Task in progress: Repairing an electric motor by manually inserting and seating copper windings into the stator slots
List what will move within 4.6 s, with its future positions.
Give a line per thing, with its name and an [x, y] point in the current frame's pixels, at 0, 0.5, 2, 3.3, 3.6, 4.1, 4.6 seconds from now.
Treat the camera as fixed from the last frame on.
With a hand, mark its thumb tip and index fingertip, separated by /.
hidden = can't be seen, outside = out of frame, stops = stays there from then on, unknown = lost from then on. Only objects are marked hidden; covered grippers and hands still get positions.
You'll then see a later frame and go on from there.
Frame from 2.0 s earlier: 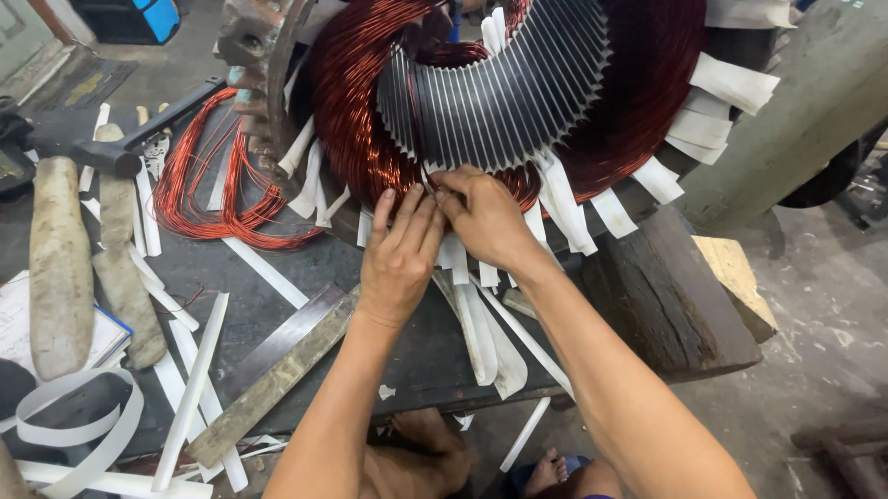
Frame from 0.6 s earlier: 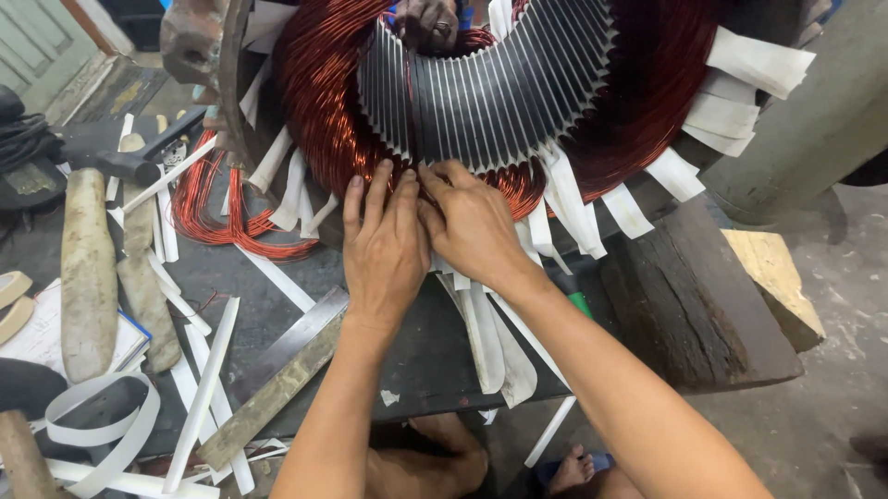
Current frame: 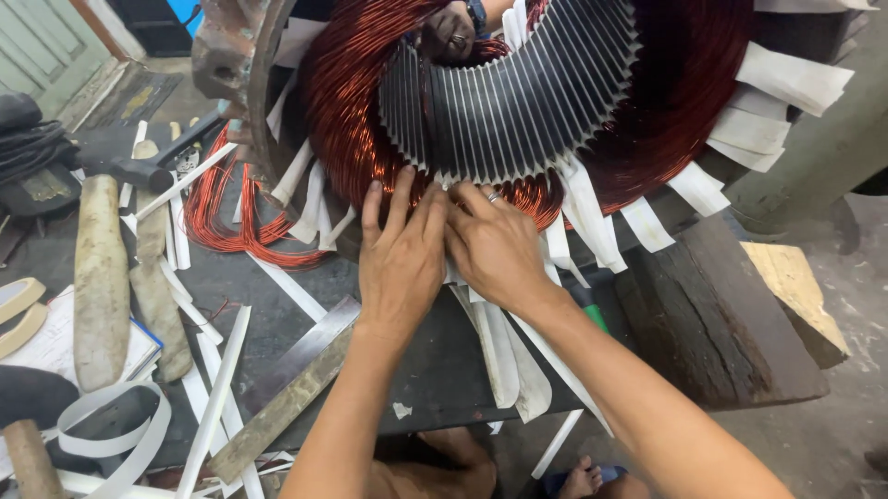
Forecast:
long white folded insulation strip: [559, 369] [559, 369] hidden hidden [587, 385] [484, 202] [453, 187]
left hand: [432, 222]/[441, 191] [455, 252]/[446, 202] [457, 218]/[449, 218] [446, 216]/[448, 219] stops
right hand: [445, 227]/[441, 219] [464, 242]/[458, 230] [460, 236]/[462, 232] [522, 338]/[518, 321] [503, 321]/[515, 313] [498, 209]/[484, 198] [459, 179]/[456, 187]

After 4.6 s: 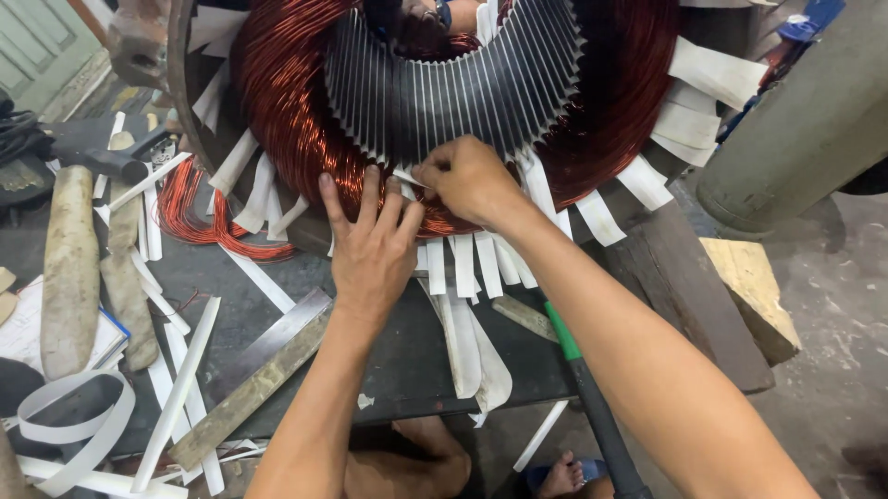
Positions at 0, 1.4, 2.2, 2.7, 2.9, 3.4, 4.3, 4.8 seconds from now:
long white folded insulation strip: [411, 177] [435, 267] [434, 274] [430, 271] [415, 265] [416, 279] [420, 282] [406, 268]
left hand: [405, 212]/[406, 211] [396, 218]/[400, 208] [396, 217]/[399, 209] [400, 219]/[402, 211] [391, 219]/[393, 206] [393, 216]/[391, 198] [390, 216]/[399, 195] [414, 220]/[410, 202]
right hand: [418, 170]/[417, 177] [396, 167]/[407, 170] [401, 161]/[407, 172] [401, 159]/[403, 166] [399, 166]/[400, 175] [406, 163]/[412, 167] [409, 161]/[408, 165] [430, 200]/[419, 186]

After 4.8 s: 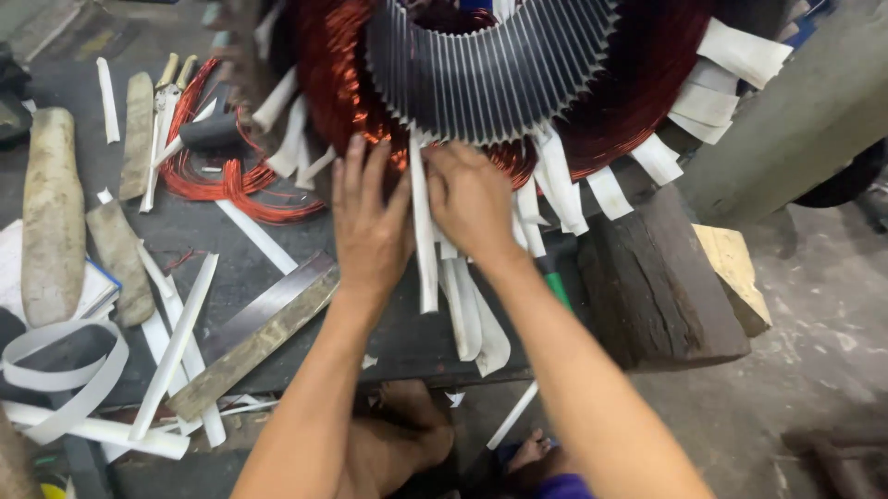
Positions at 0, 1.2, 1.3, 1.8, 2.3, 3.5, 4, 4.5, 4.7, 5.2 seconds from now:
long white folded insulation strip: [422, 225] [441, 229] [440, 226] [418, 231] [413, 236] stops
left hand: [416, 190]/[413, 173] [450, 224]/[449, 191] [443, 219]/[445, 198] [422, 215]/[430, 200] [404, 223]/[412, 206] [428, 185]/[421, 168] [426, 189]/[422, 166] [428, 188]/[424, 168] [426, 185]/[425, 166] [418, 196]/[418, 164]
right hand: [433, 171]/[422, 158] [399, 139]/[405, 139] [399, 136]/[406, 141] [400, 131]/[406, 133] [428, 192]/[424, 181] [425, 191]/[428, 184] [423, 189]/[429, 183] [426, 191]/[428, 185] [426, 189]/[430, 184] [424, 192]/[423, 186]

